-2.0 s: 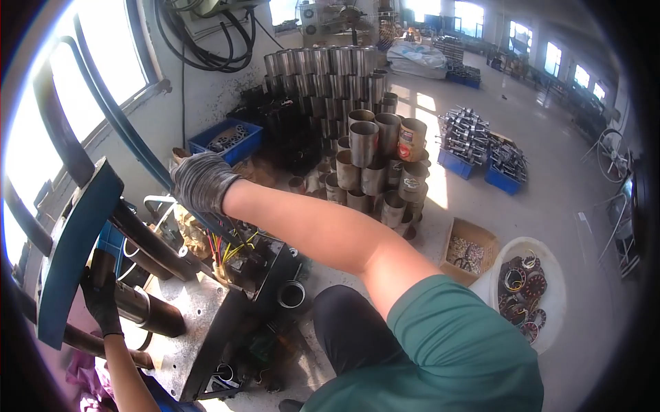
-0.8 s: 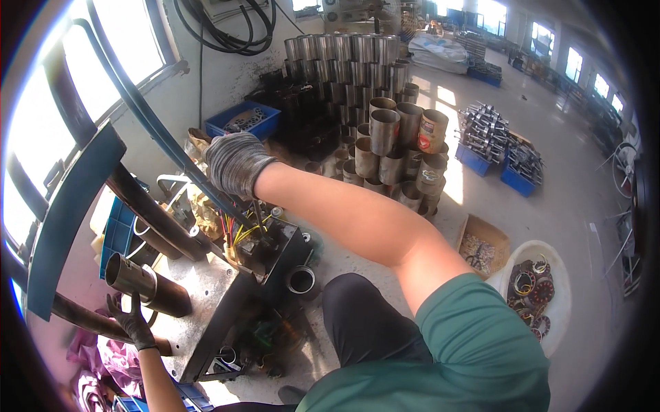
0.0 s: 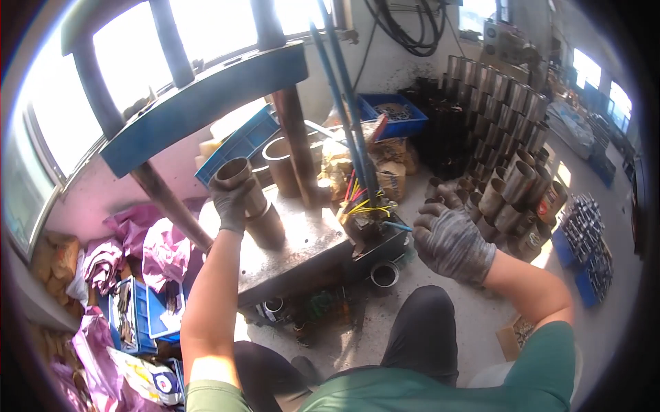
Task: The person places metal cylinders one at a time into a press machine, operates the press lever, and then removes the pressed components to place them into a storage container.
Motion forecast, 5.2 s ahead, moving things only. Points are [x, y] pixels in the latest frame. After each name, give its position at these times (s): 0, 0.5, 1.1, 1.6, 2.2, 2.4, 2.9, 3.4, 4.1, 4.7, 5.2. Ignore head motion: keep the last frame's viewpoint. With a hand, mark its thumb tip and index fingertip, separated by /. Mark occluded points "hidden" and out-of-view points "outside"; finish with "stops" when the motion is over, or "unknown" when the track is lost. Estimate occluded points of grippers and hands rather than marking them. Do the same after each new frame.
blue press lever with ball knob: [404, 228] [426, 234] stops
shiny steel motor shell: [241, 187] [248, 244] [295, 270] [299, 260] [282, 266] [281, 263] [291, 267] [293, 271] [343, 277] [460, 311] [450, 303]
left hand: [253, 182]/[229, 168] [222, 244]/[241, 225] [268, 266]/[295, 256] [286, 271]/[296, 263] [259, 270]/[298, 264] [264, 273]/[300, 261] [312, 288]/[280, 259] [316, 290]/[273, 258] [331, 299]/[323, 275] [323, 313]/[320, 310] [313, 324]/[308, 321]
right hand: [420, 244]/[418, 235] [314, 270]/[308, 276] [326, 266]/[305, 274] [315, 284]/[333, 252] [316, 278]/[315, 264] [319, 271]/[317, 262] [315, 280]/[315, 260] [316, 283]/[313, 263] [358, 266]/[348, 257] [464, 312]/[463, 313] [453, 306]/[453, 304]

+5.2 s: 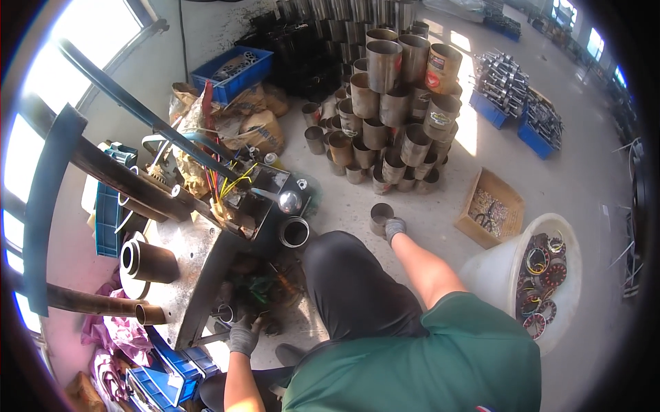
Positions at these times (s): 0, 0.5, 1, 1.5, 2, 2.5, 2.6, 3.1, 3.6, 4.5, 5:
shiny steel motor shell: [382, 218] [363, 187] hidden hidden hidden hidden hidden hidden hidden hidden hidden
wide thick steel support cylinder: [153, 263] [153, 263] [153, 263] [166, 275] [172, 245] [170, 253] [181, 240] [190, 248] [187, 264] [137, 269] [135, 268]
narrow thick steel pusher cylinder: [130, 257] [130, 257] [130, 257] [132, 258] hidden hidden hidden hidden [161, 308] [165, 323] [164, 300]
motor stator with coloured wires: hidden hidden hidden hidden hidden hidden hidden [180, 266] [175, 304] [163, 330] [173, 304]
left hand: [258, 320]/[253, 318] [242, 328]/[242, 320] [175, 306]/[171, 302] [148, 316]/[140, 319] [160, 289]/[158, 290] [169, 273]/[157, 271] [176, 267]/[162, 264] [183, 270]/[163, 262] [174, 303]/[160, 296] [152, 331]/[155, 321] [178, 301]/[163, 296]
right hand: [387, 220]/[386, 217] [360, 190]/[358, 189] [317, 221]/[313, 213] [155, 232]/[140, 229] [162, 213]/[140, 218] [185, 243]/[166, 218] [196, 231]/[182, 205] [195, 234]/[181, 207] [193, 247]/[189, 239] [146, 262]/[132, 258] [187, 280]/[185, 277]

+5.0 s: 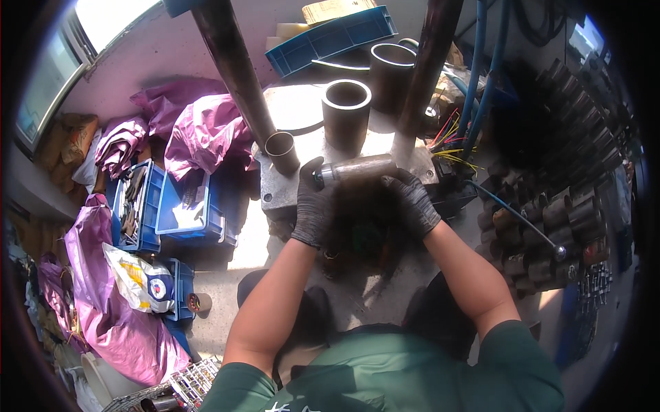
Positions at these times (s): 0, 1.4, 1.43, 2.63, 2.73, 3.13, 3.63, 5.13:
narrow thick steel pusher cylinder: [365, 174] [374, 175] [373, 175] [377, 159] [376, 155] [366, 173] [372, 162] [412, 144]
motor stator with coloured wires: [326, 175] [337, 176] [336, 176] [334, 157] [331, 153] [325, 169] [334, 162] [342, 187]
left hand: [338, 180]/[323, 159] [343, 170]/[329, 152] [342, 169]/[327, 153] [343, 160]/[325, 134] [341, 156]/[322, 130] [330, 164]/[316, 149] [340, 165]/[326, 144] [314, 168]/[336, 152]
right hand: [383, 180]/[376, 174] [393, 170]/[390, 165] [394, 171]/[392, 167] [399, 166]/[392, 161] [396, 165]/[391, 160] [387, 171]/[380, 168] [394, 165]/[390, 163] [420, 157]/[425, 143]

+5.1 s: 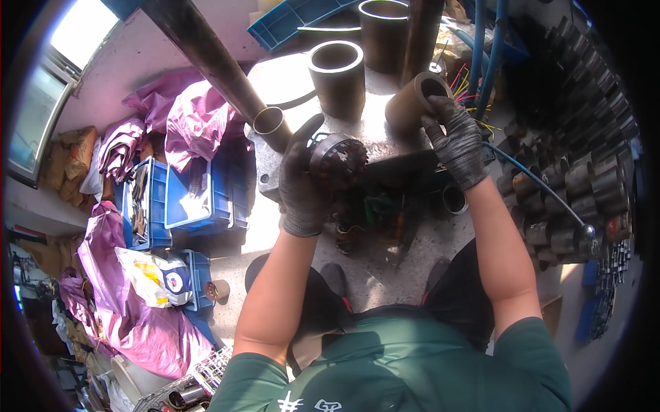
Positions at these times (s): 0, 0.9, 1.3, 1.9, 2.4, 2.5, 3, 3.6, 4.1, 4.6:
narrow thick steel pusher cylinder: [416, 105] [399, 95] stops
motor stator with coloured wires: [337, 160] [385, 206] [389, 183] [443, 191] [593, 316] [585, 348] [546, 389] hidden hidden hidden
left hand: [301, 143]/[327, 122] [376, 199]/[378, 162] [355, 160]/[356, 150] [415, 199]/[417, 185] [405, 223]/[413, 203] [398, 220]/[408, 202] [378, 215]/[388, 204] [373, 198]/[372, 182] [193, 313]/[193, 307] outside
right hand: [425, 119]/[430, 102] [399, 190]/[381, 199] [410, 199]/[404, 174] [455, 197]/[453, 165] [594, 313]/[601, 306] [589, 347]/[592, 343] [548, 389]/[547, 391] [595, 305]/[595, 306] [447, 189]/[445, 186] [418, 183]/[417, 179]

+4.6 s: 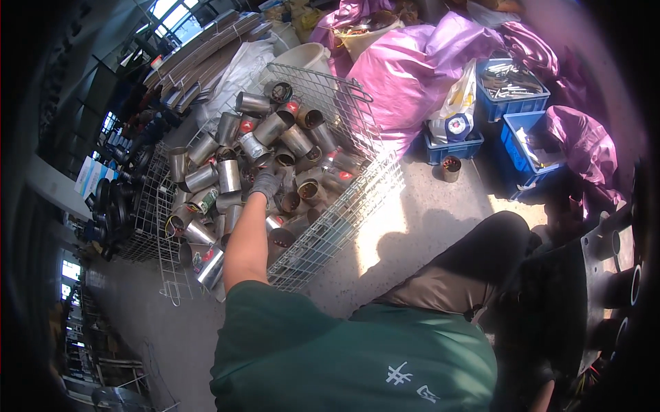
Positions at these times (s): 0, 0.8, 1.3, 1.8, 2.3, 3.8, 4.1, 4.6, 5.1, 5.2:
dull labelled motor casing with stator: hidden hidden hidden [292, 174] [529, 144] [583, 343] [593, 338] hidden hidden hidden
left hand: [285, 172]/[281, 170] [282, 209]/[280, 202] [268, 204]/[266, 202] [294, 175]/[292, 161] [511, 136]/[506, 125] [599, 319]/[599, 326] [602, 315]/[601, 316] [610, 309]/[610, 304] [608, 314]/[604, 322] [607, 317]/[603, 324]
right hand: [538, 358]/[539, 356] [539, 372]/[541, 370] [534, 373]/[536, 370] [538, 359]/[543, 346] [566, 326]/[576, 304] [578, 354]/[590, 349] unknown

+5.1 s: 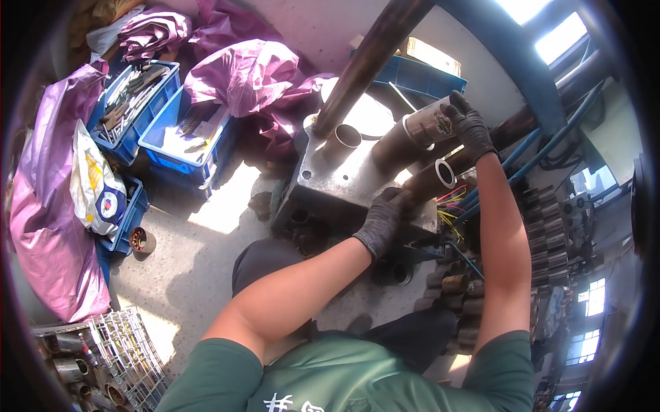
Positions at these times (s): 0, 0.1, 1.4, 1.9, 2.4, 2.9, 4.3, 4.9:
blue press lever with ball knob: [485, 278] [485, 278] [484, 274] [499, 270] [501, 272] [501, 268] [500, 273] [514, 255]
narrow thick steel pusher cylinder: [431, 180] [431, 180] [431, 180] [426, 178] [421, 218] [457, 92] [438, 87] [438, 87]
small thin steel tube: [341, 144] [341, 144] [341, 144] [341, 144] [341, 144] [341, 144] [337, 120] [401, 112]
left hand: [409, 192]/[410, 194] [410, 195]/[412, 197] [395, 213]/[389, 207] [431, 190]/[420, 157] [414, 209]/[412, 188] [458, 81]/[459, 73] [367, 126]/[336, 97] [411, 122]/[403, 103]
right hand: [442, 106]/[451, 94] [439, 102]/[447, 92] [498, 294]/[505, 283] [518, 271]/[524, 264] [516, 268]/[519, 268] [515, 269]/[530, 251] [523, 271]/[525, 264] [544, 227]/[544, 225]

